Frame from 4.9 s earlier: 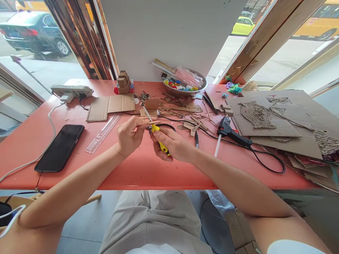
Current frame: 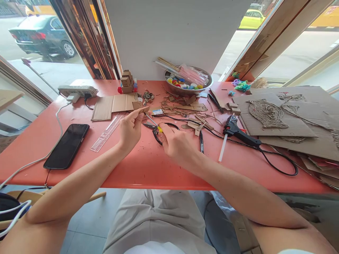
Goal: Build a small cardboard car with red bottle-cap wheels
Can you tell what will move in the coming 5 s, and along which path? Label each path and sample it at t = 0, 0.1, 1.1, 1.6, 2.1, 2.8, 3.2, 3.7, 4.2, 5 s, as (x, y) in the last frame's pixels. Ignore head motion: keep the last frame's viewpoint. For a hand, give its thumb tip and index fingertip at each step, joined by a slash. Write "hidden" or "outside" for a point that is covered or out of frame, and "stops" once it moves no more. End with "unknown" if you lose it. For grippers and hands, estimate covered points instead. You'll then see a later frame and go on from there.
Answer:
small folded cardboard car body: (139, 107) (139, 108) (141, 106) (139, 105) (139, 105) (135, 109) (144, 126) (154, 116) (135, 108) (140, 108)
yellow and black screwdriver: (159, 129) (159, 130) (149, 116) (147, 116) (147, 119) (169, 119) (163, 117) (167, 113) (157, 121) (151, 120)
left hand: (148, 110)/(151, 111) (147, 109)/(151, 110) (145, 109)/(152, 110) (141, 106)/(149, 107) (143, 108)/(150, 109) (133, 99)/(138, 109) (145, 108)/(141, 117) (150, 116)/(148, 111) (140, 106)/(143, 111) (143, 113)/(152, 114)
right hand: (158, 134)/(152, 128) (156, 131)/(149, 131) (139, 114)/(142, 123) (143, 119)/(139, 120) (143, 121)/(140, 118) (162, 128)/(169, 126) (144, 126)/(151, 122) (156, 117)/(155, 116) (151, 121)/(144, 121) (158, 127)/(149, 121)

